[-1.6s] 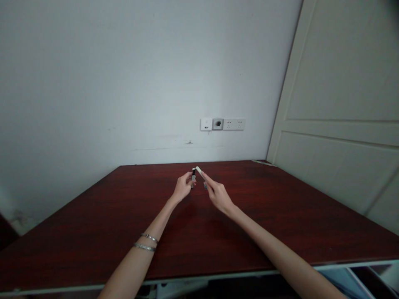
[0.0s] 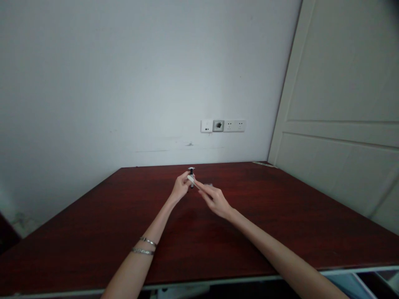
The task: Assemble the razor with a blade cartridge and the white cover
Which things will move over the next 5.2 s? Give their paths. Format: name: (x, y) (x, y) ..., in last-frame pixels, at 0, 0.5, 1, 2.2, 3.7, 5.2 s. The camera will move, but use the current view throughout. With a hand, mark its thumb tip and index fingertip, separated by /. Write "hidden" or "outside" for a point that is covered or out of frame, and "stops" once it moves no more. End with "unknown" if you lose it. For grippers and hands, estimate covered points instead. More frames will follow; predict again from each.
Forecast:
white toothbrush: (201, 188) (208, 174) (206, 177) (205, 176) (207, 175) (209, 174)
right hand: (202, 192)/(196, 179) (212, 179)/(204, 173) (209, 179)/(201, 174) (207, 177)/(200, 171) (206, 174)/(202, 168) (208, 174)/(204, 169)

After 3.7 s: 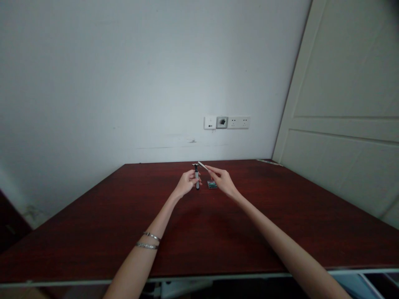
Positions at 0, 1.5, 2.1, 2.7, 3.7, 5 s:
white toothbrush: (210, 172) (212, 171) (216, 174) (216, 189) (214, 197) (215, 196)
right hand: (210, 170)/(205, 165) (212, 171)/(207, 165) (216, 174)/(213, 172) (213, 188)/(208, 188) (209, 197)/(202, 197) (212, 183)/(211, 184)

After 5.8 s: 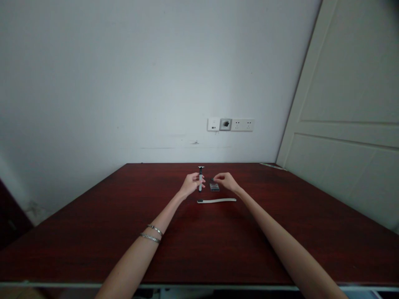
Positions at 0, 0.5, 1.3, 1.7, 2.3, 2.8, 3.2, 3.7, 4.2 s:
green and black blade cartridge: (215, 180) (206, 180) (204, 178) (207, 171) stops
left hand: (204, 181)/(204, 178) (204, 181)/(205, 177) (203, 178)/(202, 175) (200, 176)/(197, 174) (206, 188)/(203, 187) (210, 191)/(204, 190) (211, 192)/(205, 191) (210, 190)/(205, 192) (210, 188)/(207, 191)
right hand: (214, 180)/(213, 181) (207, 179)/(205, 181) (208, 180)/(204, 179) (211, 172)/(209, 173) (210, 172)/(210, 173) (211, 172)/(209, 172) stops

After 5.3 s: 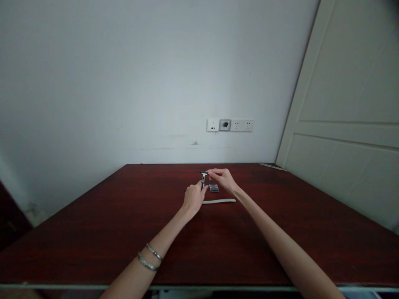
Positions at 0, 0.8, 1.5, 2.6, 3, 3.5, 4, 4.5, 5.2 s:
gray and black razor handle: (203, 183) (196, 174) (201, 186) (203, 192) stops
green and black blade cartridge: (204, 173) (194, 161) (200, 176) (198, 181) stops
green and black blade cartridge: (190, 191) (190, 191) (190, 191) (189, 190) (198, 184) (204, 182) (210, 181) (216, 185) (214, 186)
left hand: (207, 186)/(204, 184) (198, 170)/(201, 173) (190, 190)/(188, 184) (187, 189)/(189, 190) (195, 186)/(197, 187) (201, 185)/(202, 185) (206, 188)/(207, 176) (214, 193)/(215, 181) (213, 192)/(214, 182)
right hand: (209, 173)/(206, 172) (197, 184)/(200, 186) (199, 193)/(203, 192) (203, 181)/(209, 187) (206, 181)/(204, 182) (207, 182)/(206, 183) (213, 181)/(211, 183) (219, 184)/(217, 186) (217, 186)/(215, 187)

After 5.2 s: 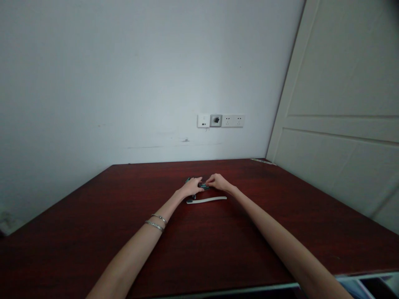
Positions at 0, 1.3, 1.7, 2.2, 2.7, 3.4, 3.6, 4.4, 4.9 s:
gray and black razor handle: (193, 194) (191, 191) (191, 189) (232, 179) (243, 183) hidden hidden (243, 183) (243, 183)
white toothbrush: (208, 199) (208, 199) (208, 199) (208, 199) (210, 199) (212, 195) (214, 189) (254, 184) (253, 185)
green and black blade cartridge: (188, 179) (187, 181) (186, 181) (226, 171) (237, 175) stops
left hand: (204, 190)/(204, 180) (177, 165)/(178, 165) (179, 166)/(180, 166) (204, 191)/(205, 191) (210, 202)/(210, 198) (209, 195)/(210, 196) (211, 190)/(210, 191) (205, 193)/(204, 176) (202, 190)/(201, 174)
right hand: (207, 184)/(205, 185) (192, 188)/(191, 185) (189, 189)/(189, 184) (230, 178)/(232, 180) (241, 183)/(242, 184) (222, 187)/(222, 189) (217, 193)/(220, 194) (256, 187)/(259, 190) (256, 188)/(259, 191)

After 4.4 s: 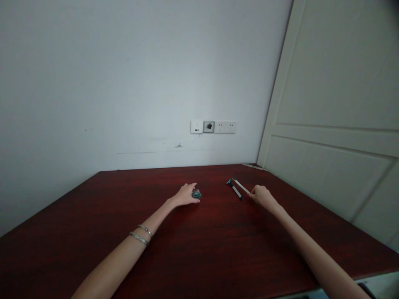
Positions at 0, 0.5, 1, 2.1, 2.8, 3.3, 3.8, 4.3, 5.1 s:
clear blade cartridge case: (196, 194) (196, 193) (201, 188) (252, 184) (250, 188) stops
left hand: (199, 202)/(197, 184) (196, 198)/(194, 182) (200, 195)/(199, 176) (194, 189)/(195, 186) (184, 190)/(185, 190) (183, 191)/(185, 191) (184, 192)/(186, 193) (174, 195)/(174, 189) (167, 197)/(167, 191)
right hand: (248, 194)/(251, 197) (248, 195)/(251, 198) (242, 189)/(243, 190) (255, 189)/(252, 183) (253, 192)/(248, 184) (246, 194)/(248, 194) (246, 196)/(247, 199) (221, 179)/(224, 181) (201, 190)/(202, 188)

